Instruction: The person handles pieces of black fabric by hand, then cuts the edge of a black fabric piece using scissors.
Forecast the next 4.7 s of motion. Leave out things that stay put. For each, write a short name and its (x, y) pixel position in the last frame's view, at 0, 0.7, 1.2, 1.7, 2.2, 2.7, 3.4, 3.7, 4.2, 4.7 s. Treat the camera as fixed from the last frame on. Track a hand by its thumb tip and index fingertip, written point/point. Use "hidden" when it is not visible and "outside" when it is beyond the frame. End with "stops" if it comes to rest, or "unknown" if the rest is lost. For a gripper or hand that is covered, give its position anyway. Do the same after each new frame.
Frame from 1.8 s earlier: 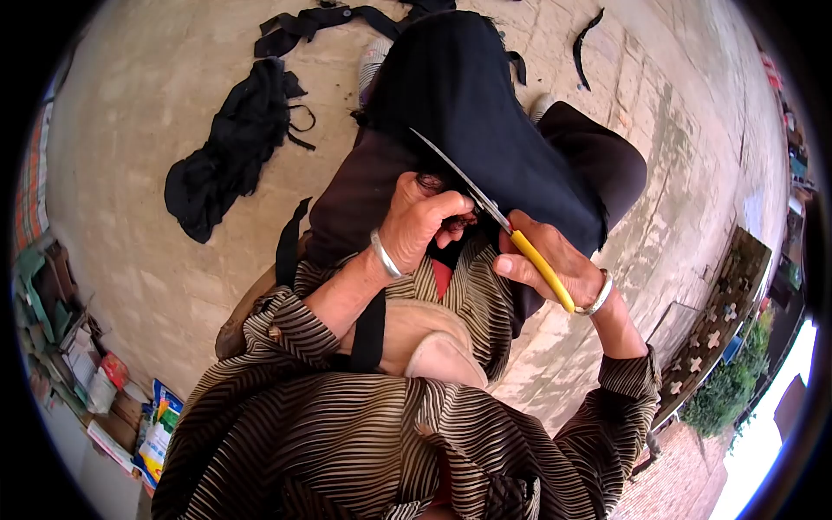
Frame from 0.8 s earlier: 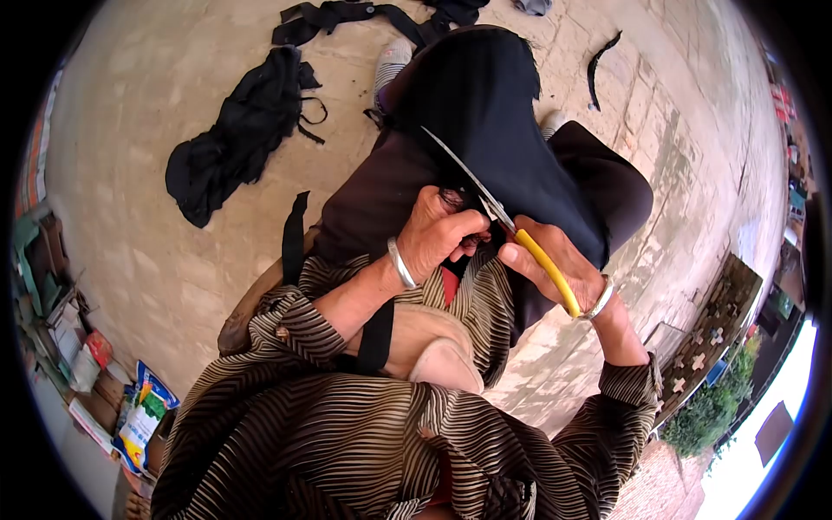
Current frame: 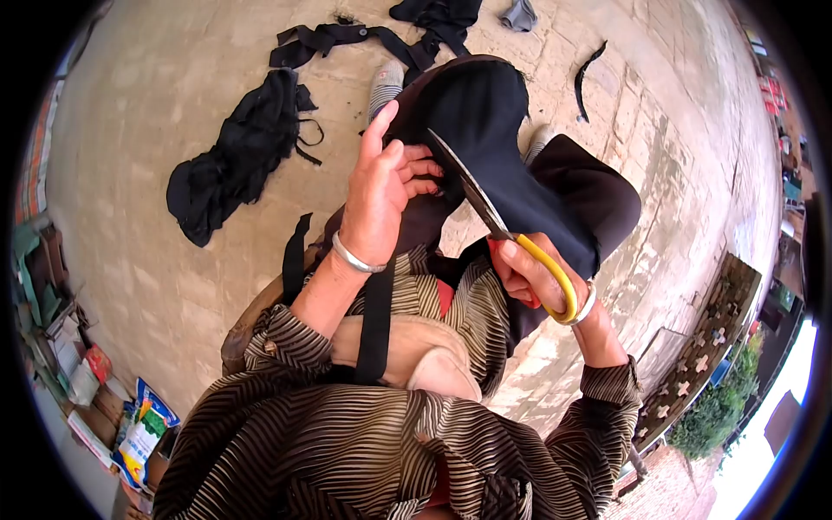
scissors with yellow and red handles: (503, 234) (492, 243) (489, 242) (482, 235) (478, 233) (474, 228) (465, 229) (463, 221) (458, 221) (449, 209)
left hand: (395, 141)/(401, 109) (443, 184)/(398, 102) (452, 189)/(404, 101) (446, 187)/(395, 97) (445, 192)/(397, 98) (445, 189)/(390, 90) (425, 167)/(406, 96) (427, 164)/(397, 82) (422, 166)/(386, 81) (417, 167)/(372, 78)
right hand: (497, 245)/(519, 279) (478, 261)/(502, 279) (472, 284)/(495, 271) (473, 258)/(489, 266) (460, 266)/(482, 258) (456, 242)/(485, 263) (443, 260)/(467, 263) (444, 256)/(465, 252) (438, 238)/(464, 252) (427, 229)/(453, 237)

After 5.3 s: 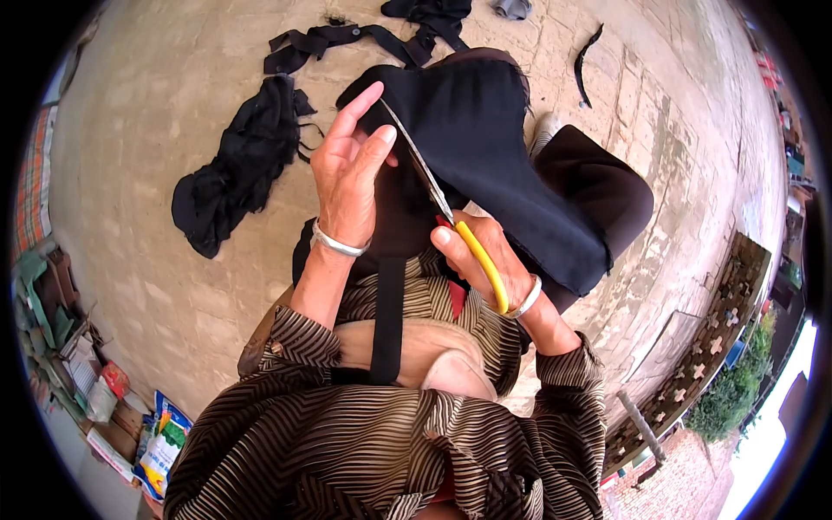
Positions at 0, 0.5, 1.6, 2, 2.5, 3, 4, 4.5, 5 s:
scissors with yellow and red handles: (450, 214) (449, 210) (440, 201) (441, 201) (434, 200) (436, 200) (420, 184) (415, 183) (405, 171)
long black fabric panel: (489, 161) (486, 158) (481, 156) (478, 155) stops
left hand: (393, 130)/(384, 90) (407, 153)/(378, 79) (401, 163)/(346, 75) (374, 141)/(335, 75) (380, 143)/(327, 71) (378, 143)/(315, 72) (379, 160)/(315, 75) (370, 159)/(309, 79) (374, 160)/(320, 71)
right hand: (427, 236)/(460, 253) (424, 252)/(457, 243) (415, 228)/(452, 236) (418, 218)/(461, 238) (407, 250)/(441, 229) (411, 227)/(451, 238) (390, 233)/(433, 219) (387, 221)/(438, 217) (374, 206)/(425, 197)

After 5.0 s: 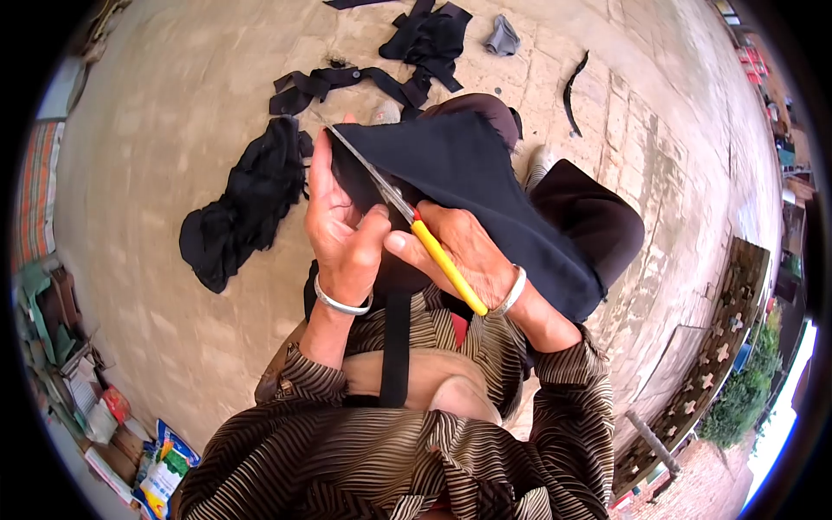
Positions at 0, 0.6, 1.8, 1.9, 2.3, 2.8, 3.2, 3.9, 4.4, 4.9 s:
scissors with yellow and red handles: (410, 214) (402, 206) (378, 206) (385, 235) (639, 315) (612, 289) (619, 289) (626, 289) (633, 287) (634, 295)
long black fabric panel: (476, 188) (474, 187) (498, 218) (498, 218) (498, 218) (498, 229) (502, 225) (512, 194) (515, 196) (530, 211)
left hand: (382, 205)/(332, 124) (384, 207)/(352, 134) (371, 183)/(339, 143) (354, 194)/(325, 151) (334, 169)/(309, 154) (464, 142)/(442, 107) (462, 130)/(460, 119) (373, 207)/(406, 187) (399, 131)/(390, 123) (523, 258)/(520, 252)
right hand: (383, 247)/(427, 237) (378, 231)/(417, 239) (372, 234)/(409, 232) (384, 278)/(422, 260) (613, 316)/(630, 303) (595, 295)/(607, 292) (595, 295)/(615, 286) (602, 294)/(613, 288) (606, 291)/(614, 291) (611, 296)/(617, 298)

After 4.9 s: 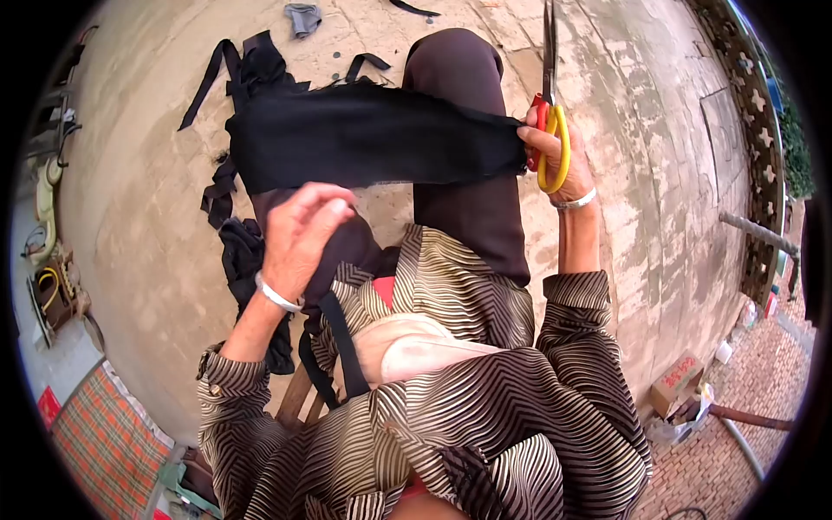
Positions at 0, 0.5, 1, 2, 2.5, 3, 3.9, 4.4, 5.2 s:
scissors with yellow and red handles: (549, 104) (541, 117) (553, 124) (553, 139) (553, 141) (553, 167) (548, 262) (541, 257) (531, 257)
long black fabric panel: (370, 135) (369, 143) (368, 153) (364, 162) (364, 163) (361, 172) (362, 176) (361, 167) (353, 166)
left hand: (336, 200)/(346, 192) (424, 161)/(453, 192) (467, 167)/(479, 173) (476, 176)/(485, 183) (472, 188)/(484, 187) (475, 205)/(480, 187) (465, 231)/(471, 227) (466, 232)/(472, 222) (457, 234)/(462, 227)
right hand: (519, 130)/(532, 125) (511, 155)/(522, 140) (511, 161)/(528, 148) (504, 178)/(521, 166) (504, 178)/(520, 163) (523, 185)/(530, 190) (544, 302)/(557, 272) (540, 294)/(555, 268) (541, 311)/(543, 268)

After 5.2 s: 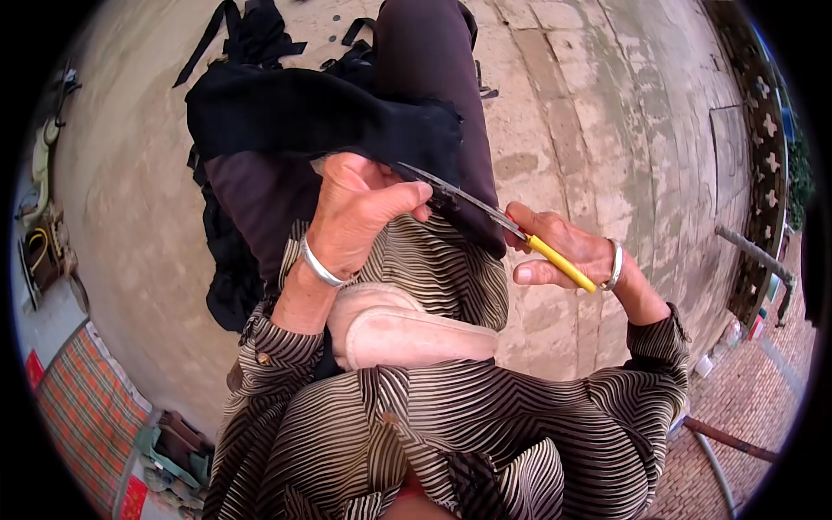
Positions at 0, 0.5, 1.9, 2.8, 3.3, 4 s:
scissors with yellow and red handles: (510, 226) (505, 226) (467, 221) (461, 239) (443, 261) (433, 255)
long black fabric panel: (325, 114) (319, 111) (291, 119) (251, 135) (267, 133) (251, 130)
left hand: (425, 188)/(431, 181) (425, 194)/(428, 182) (407, 205)/(411, 182) (348, 214)/(280, 171) (370, 220)/(320, 152) (368, 230)/(286, 146)
right hand: (514, 285)/(523, 242) (492, 268)/(528, 242) (460, 286)/(483, 233) (443, 281)/(479, 257) (417, 301)/(462, 269) (424, 328)/(440, 270)

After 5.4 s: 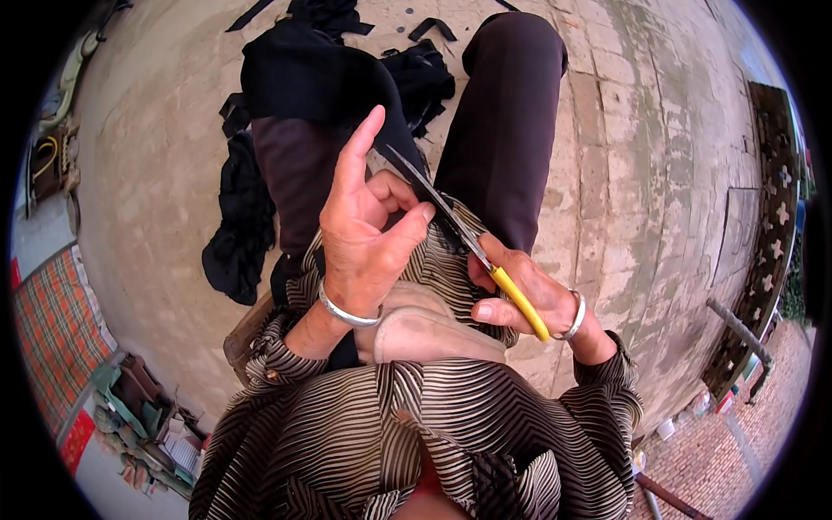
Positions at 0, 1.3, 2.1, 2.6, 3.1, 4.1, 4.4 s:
scissors with yellow and red handles: (481, 256) (473, 252) (473, 246) (468, 241) stops
long black fabric panel: (348, 88) (336, 85) (331, 82) (335, 81) (332, 81) (304, 85) (312, 83)
left hand: (428, 209)/(377, 114) (411, 194)/(360, 105) (422, 209)/(346, 101) (423, 212)/(321, 104) (427, 217)/(318, 111) (391, 198)/(320, 103) (390, 191)/(312, 101)
right hand: (464, 324)/(483, 272) (450, 302)/(488, 269) (454, 281)/(481, 265) (454, 302)/(469, 258) (455, 291)/(471, 263) (449, 277)/(485, 263) (440, 277)/(485, 261)

